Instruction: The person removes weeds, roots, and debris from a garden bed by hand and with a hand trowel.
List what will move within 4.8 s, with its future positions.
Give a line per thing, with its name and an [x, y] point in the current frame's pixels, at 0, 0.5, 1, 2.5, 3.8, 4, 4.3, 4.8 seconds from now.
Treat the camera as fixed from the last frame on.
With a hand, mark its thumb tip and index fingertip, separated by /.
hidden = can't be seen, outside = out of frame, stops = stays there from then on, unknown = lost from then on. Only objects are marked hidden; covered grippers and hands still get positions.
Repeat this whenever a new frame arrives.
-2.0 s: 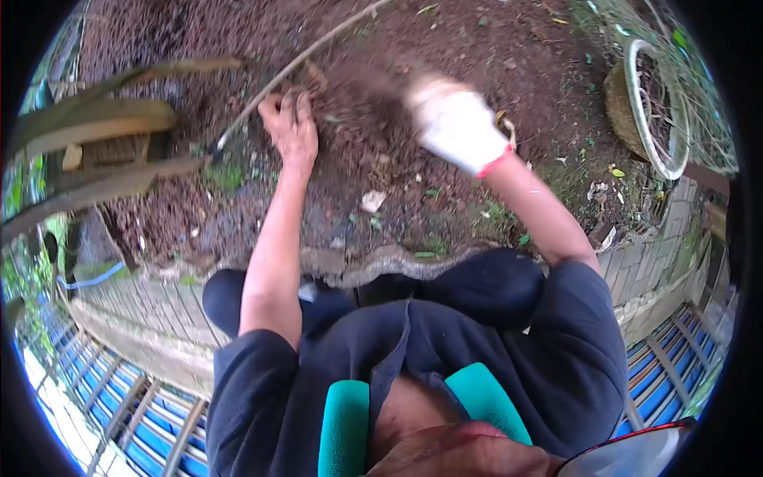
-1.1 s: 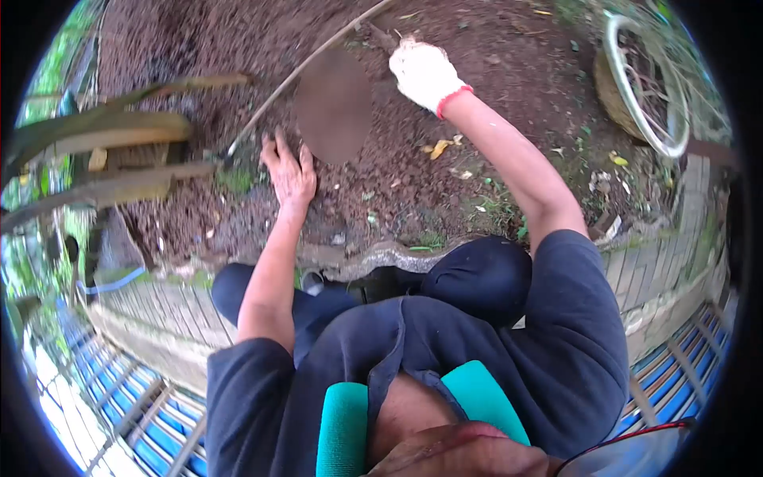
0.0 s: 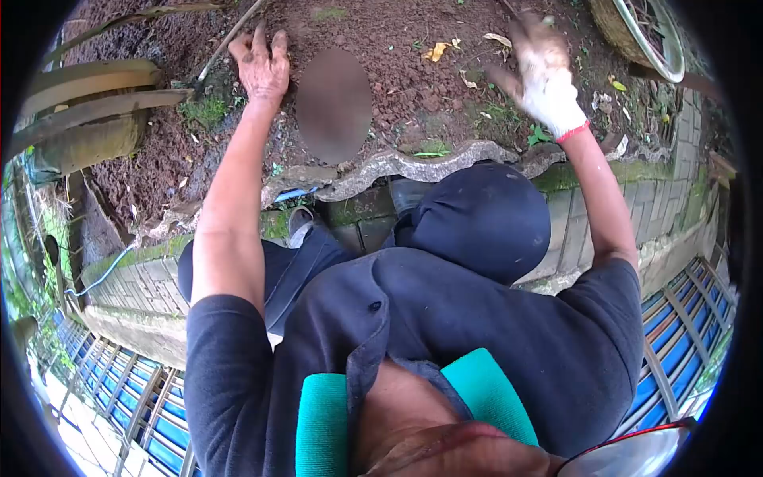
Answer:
left hand: [285, 36]/[266, 26] [305, 62]/[296, 59] [137, 179]/[145, 167] [132, 239]/[130, 242] [127, 231]/[121, 239] [125, 233]/[118, 240] stops
right hand: [500, 73]/[509, 29] [312, 92]/[313, 35] [126, 176]/[119, 179] [147, 210]/[136, 211] [131, 208]/[128, 206] [131, 199]/[121, 197] [119, 225]/[113, 220] [110, 203]/[99, 184]

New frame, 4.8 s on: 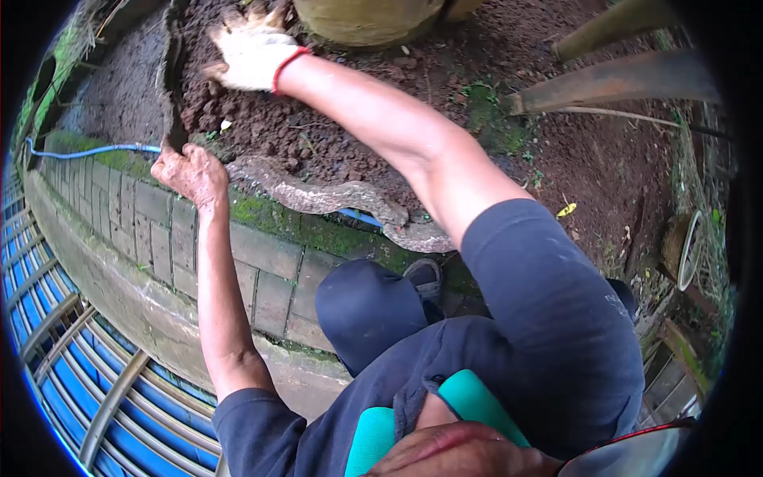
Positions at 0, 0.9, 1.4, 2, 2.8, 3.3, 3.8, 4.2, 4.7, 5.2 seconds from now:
muddy flat-bladed hand trowel: hidden hidden hidden [653, 249] [637, 228] [650, 250] [638, 299] [620, 306] [600, 336] [608, 313]
right hand: [207, 73]/[212, 29] [261, 143]/[246, 137] unknown

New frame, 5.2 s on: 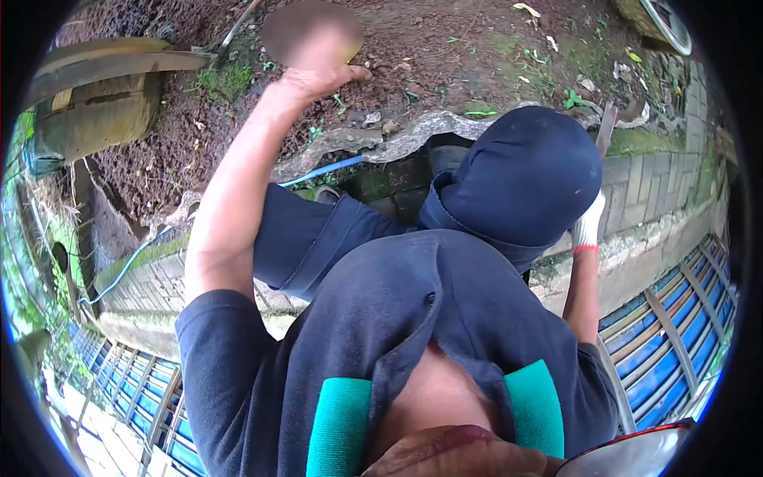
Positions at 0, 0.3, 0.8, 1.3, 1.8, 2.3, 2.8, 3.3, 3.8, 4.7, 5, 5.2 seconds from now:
muddy flat-bladed hand trowel: [606, 131] [617, 110] outside outside outside outside outside outside [349, 11] [338, 49] [358, 66] [438, 71]
left hand: [365, 67]/[346, 35] [307, 4]/[302, 2] [152, 186]/[148, 185] [161, 204]/[147, 214] [159, 203]/[148, 212] [151, 220]/[147, 222] [165, 211]/[157, 210] [156, 214]/[151, 221] [155, 215]/[151, 212] [164, 214]/[154, 215] [163, 211]/[159, 215] [170, 212]/[165, 220]
right hand: [584, 172]/[581, 171] [599, 154]/[605, 147] [296, 22]/outside [373, 96]/[329, 47] [294, 133]/[255, 147] [143, 202]/[125, 194] outside outside [379, 34]/[389, 20] [361, 66]/[376, 48] [393, 78]/[387, 54] [452, 58]/[437, 33]

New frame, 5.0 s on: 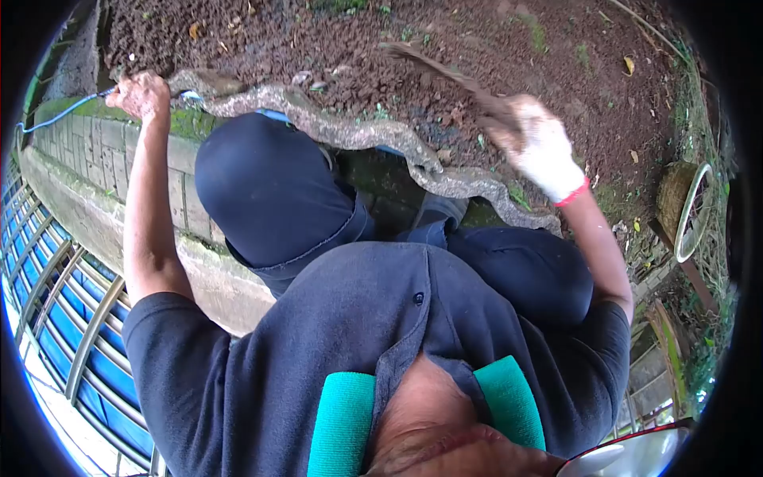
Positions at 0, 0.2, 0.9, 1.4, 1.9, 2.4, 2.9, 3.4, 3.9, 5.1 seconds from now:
muddy flat-bladed hand trowel: [455, 79] [498, 131] [358, 89] [428, 90] [342, 73] [393, 42] [414, 64] [263, 44] [215, 87] [163, 23]
left hand: [143, 74]/[137, 76] [150, 80]/[138, 85] [155, 80]/[145, 84] [144, 85]/[133, 87] [123, 83]/[129, 77] [121, 85]/[128, 83] [134, 74]/[131, 75] [122, 77]/[122, 82] [126, 80]/[120, 75] [143, 63]/[133, 57]
right hand: [491, 128]/[504, 106] [542, 151]/[551, 126] [431, 99]/[450, 73] [492, 99]/[507, 77] [433, 79]/[453, 57] [472, 65]/[486, 42] [481, 73]/[498, 49] [368, 44]/[394, 20] [331, 57]/[355, 31] [257, 7]/[287, 28]

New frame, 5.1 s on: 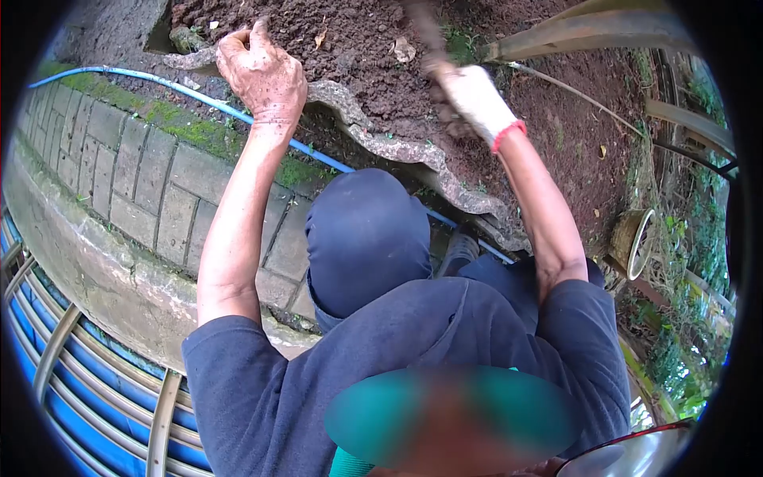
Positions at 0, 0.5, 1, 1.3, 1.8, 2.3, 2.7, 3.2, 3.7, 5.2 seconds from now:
muddy flat-bladed hand trowel: [427, 36] [418, 79] [453, 20] [468, 24] [482, 27] [441, 40] [453, 41] [416, 57] [484, 142] [505, 134]
left hand: [268, 38]/[263, 23] [270, 42]/[264, 20] [272, 41]/[266, 23] [272, 44]/[265, 21] [269, 45]/[265, 23] [267, 46]/[268, 27] [271, 42]/[268, 27] [276, 42]/[270, 25] [419, 109]/[412, 85] outside
right hand: [432, 65]/[434, 93] [430, 107]/[451, 141] [439, 24]/[431, 39] [456, 35]/[445, 51] [466, 31]/[452, 49] [441, 72]/[449, 96] [436, 74]/[433, 89] [424, 98]/[443, 124] [514, 173]/[525, 161] [527, 158]/[542, 137]

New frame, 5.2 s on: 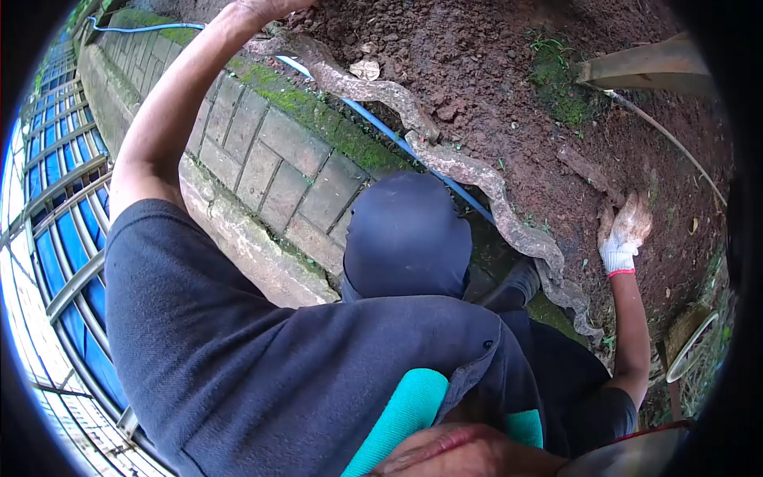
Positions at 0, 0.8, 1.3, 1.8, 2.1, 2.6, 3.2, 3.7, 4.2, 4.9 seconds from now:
muddy flat-bladed hand trowel: [591, 174] [591, 174] [591, 174] [591, 174] [591, 174] [591, 174] [666, 174] [702, 235] [652, 361] [619, 381]
left hand: outside outside outside [366, 29]/[364, 12] outside [494, 132]/[492, 124] [619, 139]/[601, 115] [616, 235]/[611, 229] unknown
right hand: [611, 208]/[633, 188] [609, 207]/[633, 189] [608, 208]/[633, 188] [608, 207]/[633, 187] [609, 207]/[632, 188] [610, 210]/[632, 194] [654, 206]/[644, 211] [687, 265]/[672, 258] [630, 370]/[628, 370] [595, 393]/[596, 395]

